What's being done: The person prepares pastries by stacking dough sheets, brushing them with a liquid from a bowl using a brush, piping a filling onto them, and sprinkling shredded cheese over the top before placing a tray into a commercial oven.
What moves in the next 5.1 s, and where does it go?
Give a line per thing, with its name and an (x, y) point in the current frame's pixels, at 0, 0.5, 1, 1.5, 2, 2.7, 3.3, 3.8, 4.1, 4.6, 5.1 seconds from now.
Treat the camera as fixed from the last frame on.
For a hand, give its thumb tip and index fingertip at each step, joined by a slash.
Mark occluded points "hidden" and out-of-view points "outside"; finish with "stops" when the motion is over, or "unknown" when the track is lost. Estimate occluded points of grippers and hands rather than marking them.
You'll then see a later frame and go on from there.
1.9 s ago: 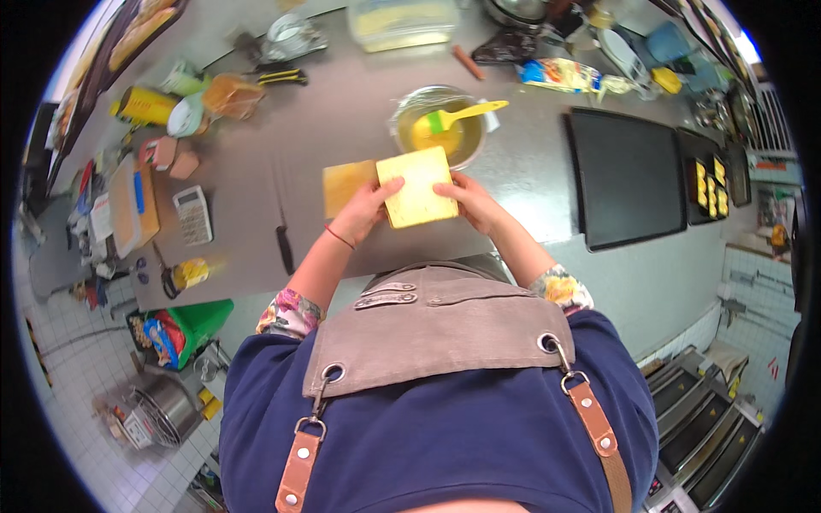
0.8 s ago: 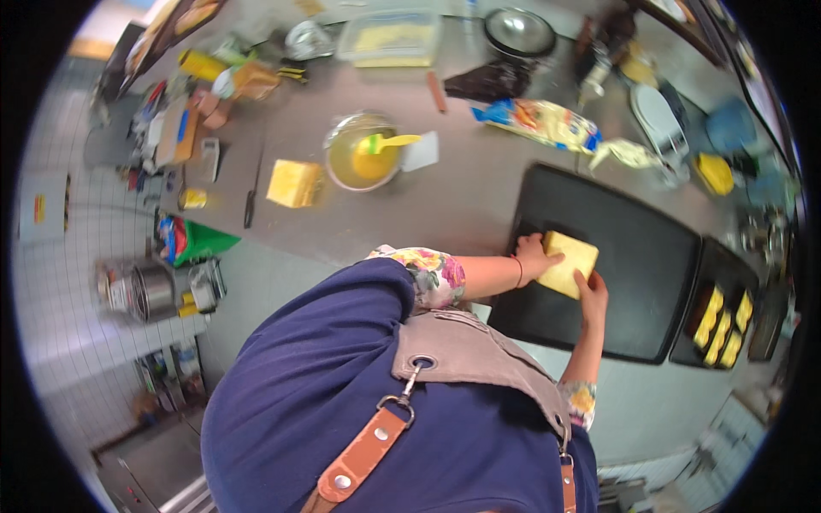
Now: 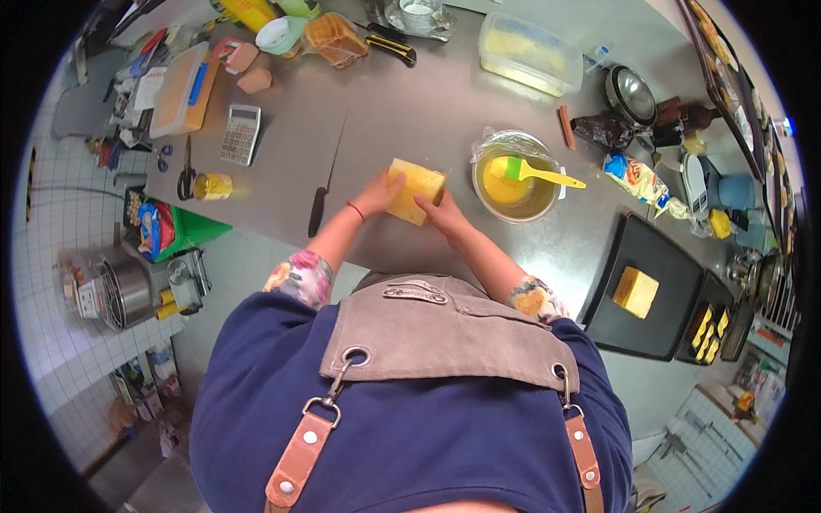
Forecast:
stack of bread slices: (414, 190) (416, 190) (422, 200) (434, 225) (522, 182) (521, 162) (516, 171) (517, 169) (515, 174) stops
left hand: (404, 176)/(396, 173) (410, 181)/(404, 175) (414, 219)/(411, 176) (425, 232)/(423, 199) (508, 198)/(509, 156) (497, 170)/(506, 136) (497, 181)/(510, 145) (498, 185)/(505, 141) (508, 191)/(521, 149) (503, 189)/(514, 157) (501, 191)/(513, 146)
right hand: (415, 196)/(431, 183) (421, 181)/(458, 175) (418, 217)/(452, 192) (438, 245)/(455, 210) (514, 204)/(550, 170) (515, 184)/(545, 152) (520, 195)/(536, 158) (527, 185)/(537, 151) (521, 196)/(524, 156) (535, 196)/(538, 159) (539, 192)/(536, 156)

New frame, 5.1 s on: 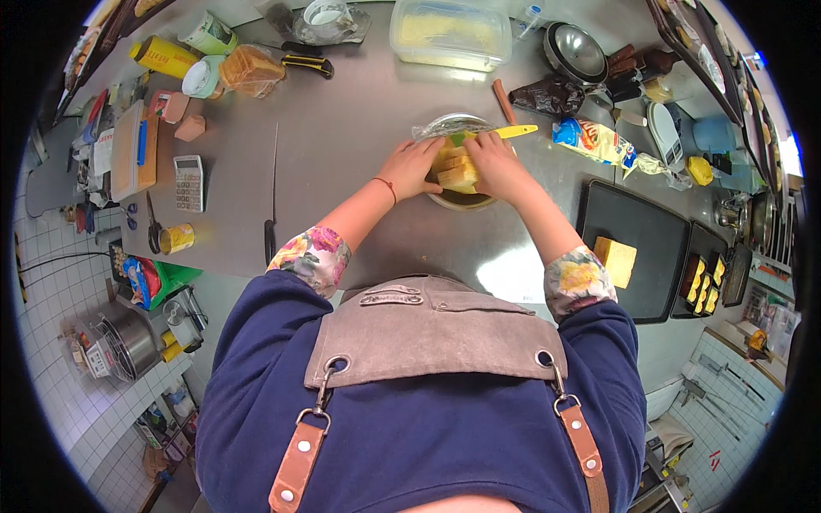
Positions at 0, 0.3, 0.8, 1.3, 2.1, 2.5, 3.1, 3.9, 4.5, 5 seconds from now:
stack of bread slices: (455, 169) (454, 168) (468, 166) (466, 164) (477, 168) (473, 163) (476, 174) (543, 176) (552, 221) (655, 293)
left hand: (441, 188)/(444, 138) (440, 187)/(447, 136) (450, 184)/(457, 148) (458, 187)/(461, 140) (452, 180)/(457, 148) (450, 182)/(451, 145) (452, 191)/(453, 151) (444, 173)/(432, 154) (482, 189)/(490, 177) (631, 286)/(625, 268)
right hand: (482, 180)/(471, 144) (472, 185)/(463, 136) (481, 185)/(481, 148) (475, 181)/(471, 144) (490, 185)/(494, 155) (490, 180)/(494, 143) (488, 195)/(487, 150) (568, 180)/(551, 166) (570, 232)/(550, 199) (637, 285)/(629, 270)

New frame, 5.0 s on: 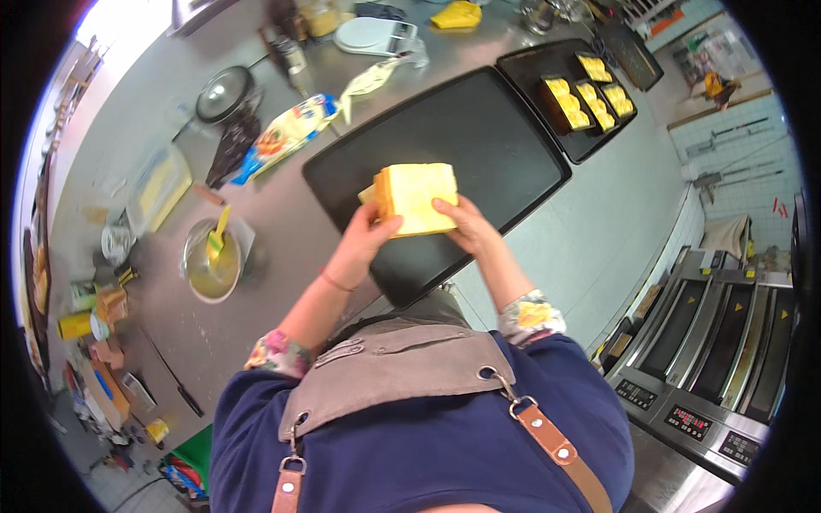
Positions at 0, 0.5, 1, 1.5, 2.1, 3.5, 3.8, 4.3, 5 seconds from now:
stack of bread slices: (369, 196) (369, 196) (369, 196) (369, 196) (403, 203) stops
stack of bread slices: (417, 199) (491, 148) (446, 169) (404, 195) (449, 150) (497, 149) stops
metal bowl with plastic wrap: (213, 260) (213, 260) (213, 260) (213, 260) (213, 260) (233, 250) (245, 236) (326, 212) (357, 190)
yellow and green pastry brush: (219, 231) (219, 231) (219, 231) (219, 231) (219, 231) (234, 221) (251, 225) (361, 233) (413, 189)
left hand: (400, 218)/(398, 203) (491, 158)/(482, 158) (452, 200)/(428, 188) (394, 223)/(356, 186) (399, 223)/(377, 195) (249, 279)/(256, 267) (268, 270)/(264, 255) (334, 254)/(307, 235) (358, 236)/(323, 212)
right hand: (434, 201)/(428, 192) (503, 142)/(501, 138) (464, 163)/(448, 133) (437, 221)/(428, 148) (460, 145)/(457, 128) (240, 208)/(242, 192) (248, 226)/(242, 219) (356, 236)/(343, 227) (426, 181)/(417, 176)

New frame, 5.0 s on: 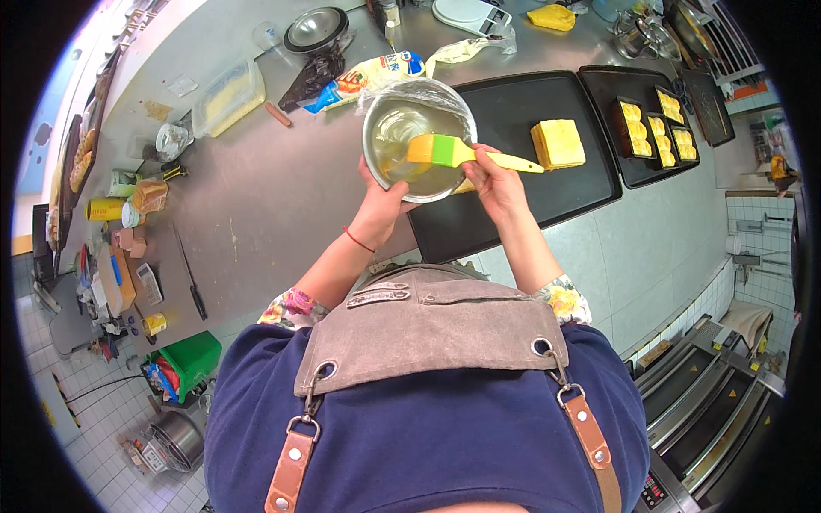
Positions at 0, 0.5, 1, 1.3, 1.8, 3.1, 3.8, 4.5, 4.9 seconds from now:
metal bowl with plastic wrap: (418, 141) (357, 136) (352, 141) (365, 141) (308, 159) (425, 148) (374, 143) (358, 142) (354, 141)
yellow and green pastry brush: (470, 155) (480, 153) (456, 184) (482, 165) (472, 164) (441, 168) (500, 178) (488, 184) (471, 207)
white plastic dough scraper: hidden (407, 181) (407, 181) (409, 181) (353, 186) (313, 197) stops
left hand: (408, 184)/(381, 155) (361, 177)/(362, 163) (362, 176)/(380, 167) (369, 178)/(384, 171) (312, 197)/(322, 187) (415, 192)/(390, 157) (377, 187)/(356, 162) (359, 186)/(346, 164) (358, 185)/(343, 164)
right hand: (483, 151)/(476, 145) (478, 148)/(476, 146) (455, 186)/(453, 175) (482, 159)/(481, 155) (478, 166)/(472, 154) (433, 165)/(432, 159) (503, 174)/(501, 170) (482, 181)/(482, 177) (480, 214)/(469, 202)

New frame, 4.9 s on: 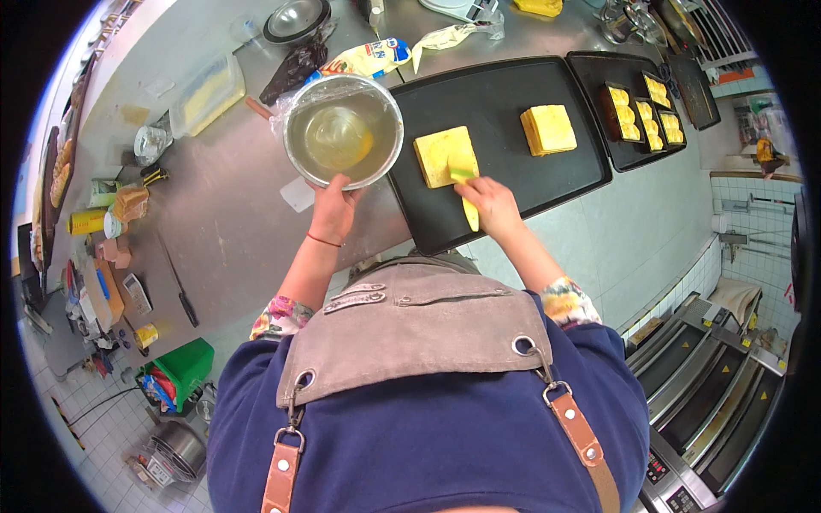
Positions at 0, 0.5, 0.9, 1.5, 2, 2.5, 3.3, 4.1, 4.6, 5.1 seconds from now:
metal bowl with plastic wrap: (343, 132) (337, 137) (328, 138) (305, 173) (340, 155) (488, 110) (489, 99) (502, 103) (528, 105) (476, 83)
yellow and green pastry brush: (466, 195) (452, 206) (471, 112) (488, 187) (515, 151) (507, 147) (595, 145) (603, 164) (563, 133) (552, 146)
left hand: (348, 178)/(330, 157) (344, 180)/(321, 161) (338, 182)/(318, 163) (315, 208)/(313, 193) (341, 197)/(318, 177) (472, 161)/(436, 119) (493, 139)/(463, 117) (501, 145)/(477, 120) (521, 144)/(493, 111) (484, 124)/(451, 103)
right hand: (474, 202)/(462, 190) (462, 206)/(449, 196) (466, 112)/(463, 109) (480, 187)/(478, 177) (516, 145)/(520, 141) (503, 146)/(501, 140) (591, 141)/(591, 138) (594, 145)/(595, 137) (572, 131)/(567, 128) (558, 150)/(554, 140)

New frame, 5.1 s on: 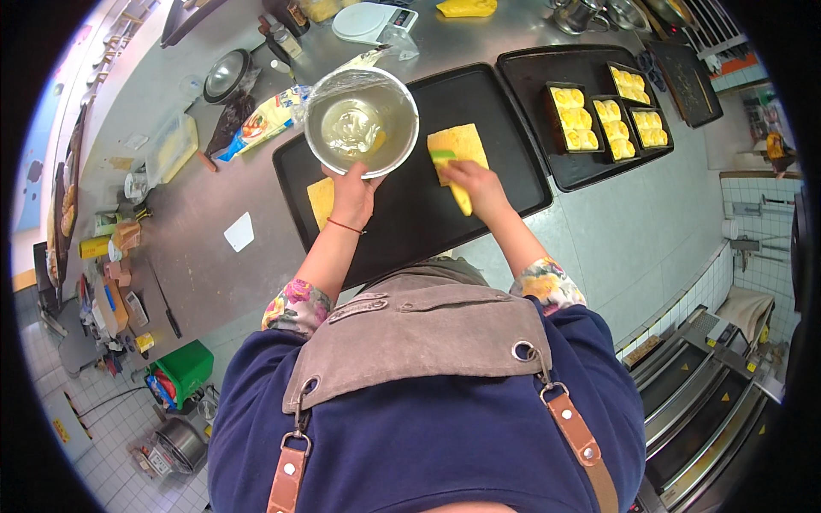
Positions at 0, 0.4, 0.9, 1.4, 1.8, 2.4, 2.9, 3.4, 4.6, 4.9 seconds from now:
metal bowl with plastic wrap: (362, 123) (360, 119) (404, 123) (402, 117) (393, 113) (376, 118) (409, 127) (391, 127) (290, 143) (276, 166)
yellow and green pastry brush: (453, 178) (446, 175) (439, 161) (526, 149) (501, 186) (487, 172) (435, 179) (505, 166) (485, 197) (375, 191)
left hand: (368, 166)/(342, 147) (364, 164)/(341, 145) (400, 169)/(376, 142) (396, 161)/(365, 132) (390, 159)/(365, 135) (376, 164)/(360, 143) (404, 175)/(380, 146) (389, 170)/(356, 144) (306, 187)/(298, 169) (290, 208)/(282, 188)
right hand: (463, 182)/(453, 171) (457, 182)/(445, 173) (450, 174)/(437, 158) (523, 149)/(522, 141) (503, 186)/(489, 172) (481, 174)/(480, 168) (446, 186)/(433, 174) (505, 163)/(504, 158) (492, 202)/(478, 187) (367, 193)/(357, 185)

